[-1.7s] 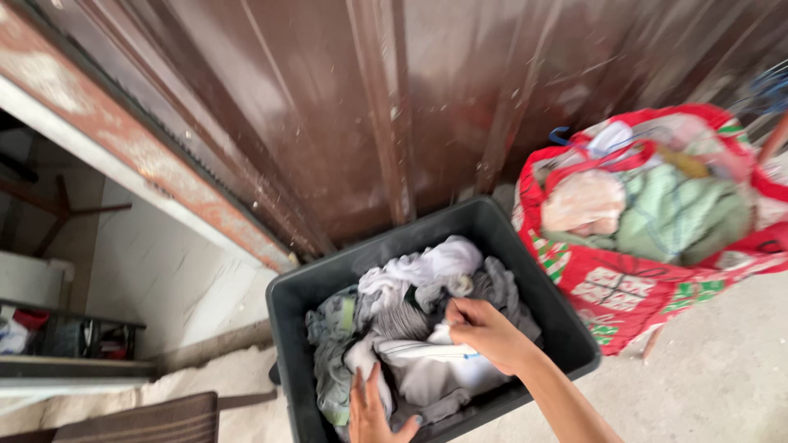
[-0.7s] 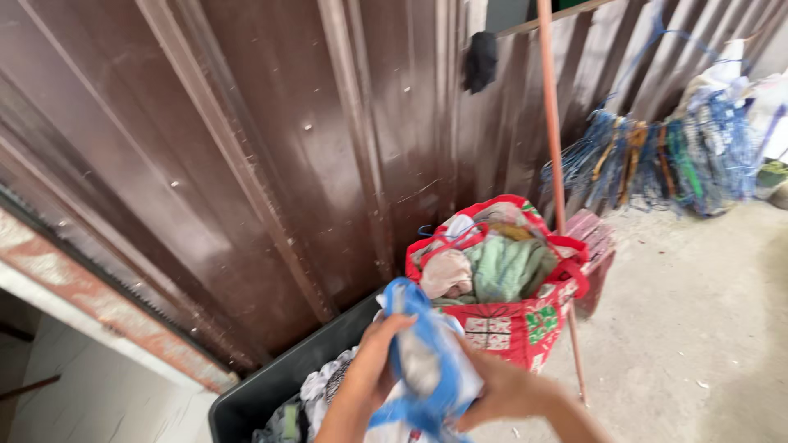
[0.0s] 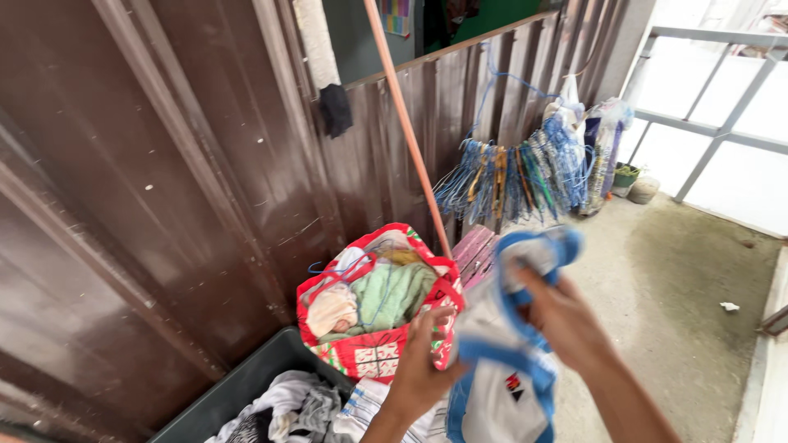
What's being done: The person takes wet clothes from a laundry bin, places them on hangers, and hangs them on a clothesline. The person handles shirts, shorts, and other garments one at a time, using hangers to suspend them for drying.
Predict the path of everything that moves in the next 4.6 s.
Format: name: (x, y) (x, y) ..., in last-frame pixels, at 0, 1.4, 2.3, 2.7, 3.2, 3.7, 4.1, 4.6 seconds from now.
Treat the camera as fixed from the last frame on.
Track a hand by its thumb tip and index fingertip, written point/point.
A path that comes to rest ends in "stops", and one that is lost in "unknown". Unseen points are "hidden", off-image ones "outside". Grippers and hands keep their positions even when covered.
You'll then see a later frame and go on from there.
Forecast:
white jersey with blue trim: (505, 363) (374, 392) (349, 393) (412, 346) (477, 325) (556, 303) (669, 325) outside
blue wire hanger: (335, 272) (356, 286) (468, 272) (450, 288) (476, 260) (510, 264) (659, 268) outside
left hand: (462, 368)/(444, 323) (323, 386)/(336, 347) (299, 376)/(309, 336) (401, 288)/(397, 277) (446, 258)/(442, 254) (496, 242)/(495, 240) (615, 233)/(600, 206) outside
right hand: (522, 267)/(508, 266) (409, 331)/(405, 321) (550, 281)/(538, 283) (568, 284)/(556, 271) (554, 315)/(547, 294) (671, 297)/(654, 271) outside outside

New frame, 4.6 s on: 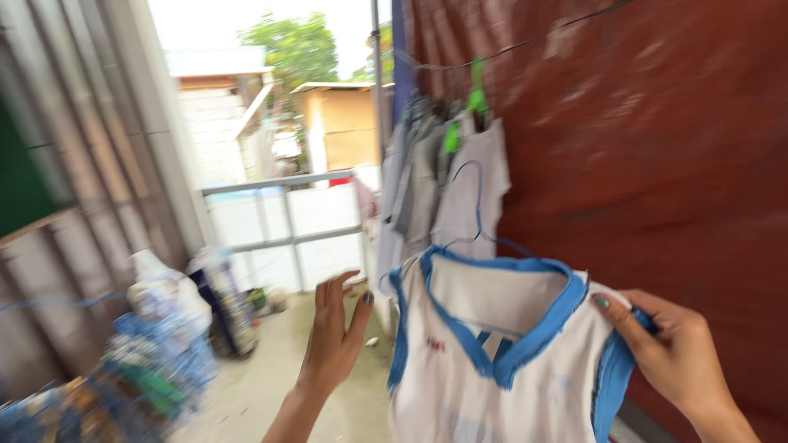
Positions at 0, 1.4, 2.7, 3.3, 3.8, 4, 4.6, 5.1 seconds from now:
white jersey with blue trim: (505, 363) (493, 221) hidden hidden hidden hidden hidden hidden
blue wire hanger: (483, 258) (520, 101) hidden hidden hidden hidden hidden hidden
left hand: (367, 299)/(357, 272) (412, 175)/(386, 151) unknown
right hand: (607, 305)/(597, 300) (421, 240)/(423, 220) outside unknown

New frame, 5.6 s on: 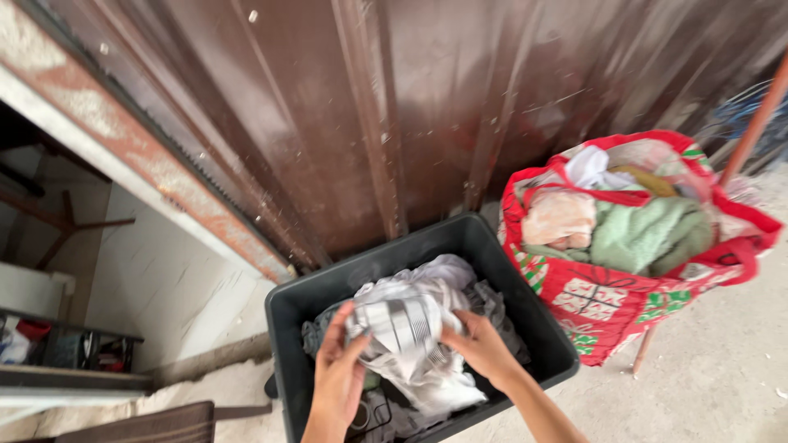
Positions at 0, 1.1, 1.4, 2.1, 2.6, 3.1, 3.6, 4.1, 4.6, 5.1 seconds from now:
light gray plaid shorts: (412, 338) outside outside outside outside outside outside outside outside outside
left hand: (366, 336)/(356, 305) outside outside outside outside outside outside outside outside outside
right hand: (441, 331)/(437, 325) outside outside outside outside outside outside outside outside outside

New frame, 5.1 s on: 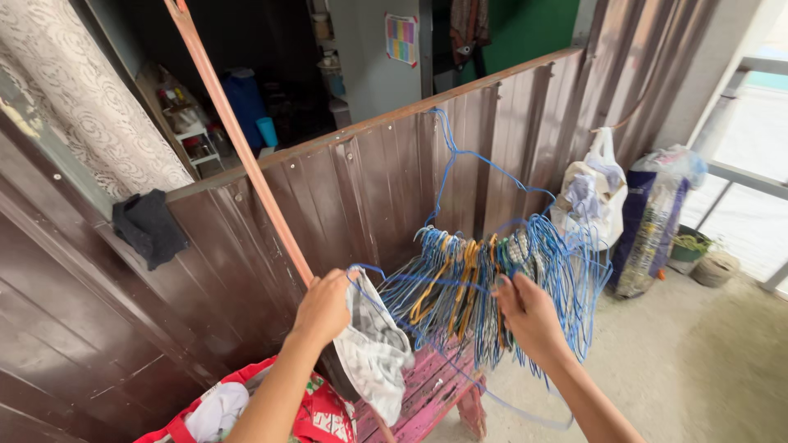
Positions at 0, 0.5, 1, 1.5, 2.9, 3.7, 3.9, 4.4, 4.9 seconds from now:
light gray plaid shorts: (372, 351) (314, 419) outside outside hidden hidden hidden hidden hidden
blue wire hanger: (474, 332) (454, 404) outside hidden hidden hidden hidden hidden hidden
left hand: (335, 305)/(354, 273) (337, 329)/(347, 317) (290, 428)/(302, 408) outside unknown
right hand: (498, 281)/(499, 300) (467, 350)/(493, 338) outside unknown

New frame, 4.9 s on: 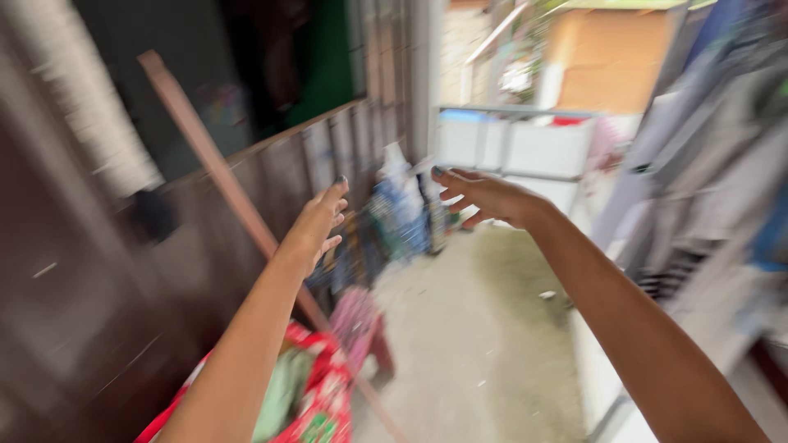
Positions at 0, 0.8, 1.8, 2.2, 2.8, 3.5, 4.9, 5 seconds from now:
gray patterned shorts: hidden outside outside outside (357, 434) (433, 318) (387, 219) (386, 216)
left hand: (341, 184)/(337, 182) outside outside outside (236, 417)/(248, 399) (364, 308)/(352, 291) (375, 207)/(381, 197) (373, 204)/(380, 192)
right hand: (440, 172)/(441, 179) outside outside outside (407, 407)/(391, 392) (484, 287)/(476, 285) (415, 211)/(415, 211) (408, 205)/(407, 203)

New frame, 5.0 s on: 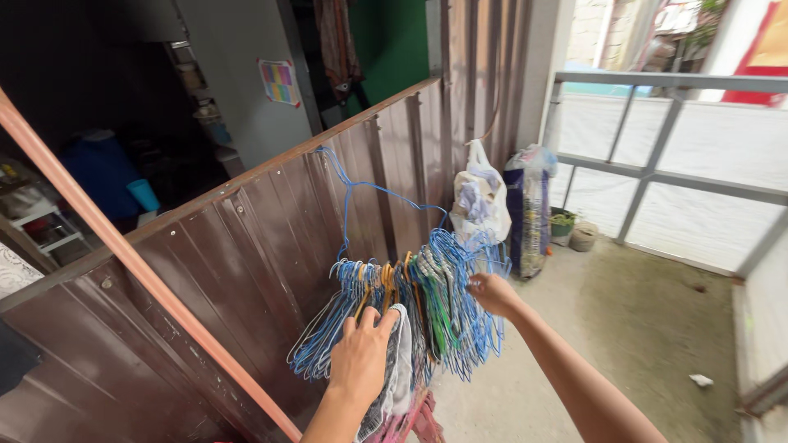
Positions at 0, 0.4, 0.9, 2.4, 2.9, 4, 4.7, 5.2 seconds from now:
gray patterned shorts: (394, 375) (403, 353) (395, 350) outside outside hidden hidden hidden
blue wire hanger: hidden hidden (491, 268) (330, 365) outside hidden hidden hidden
left hand: (373, 345)/(392, 315) (367, 336)/(388, 300) (359, 333)/(377, 300) (180, 409)/(193, 394) outside/(255, 431) unknown
right hand: (467, 287)/(468, 278) (460, 262)/(465, 260) (455, 259)/(461, 265) outside/(432, 432) outside unknown

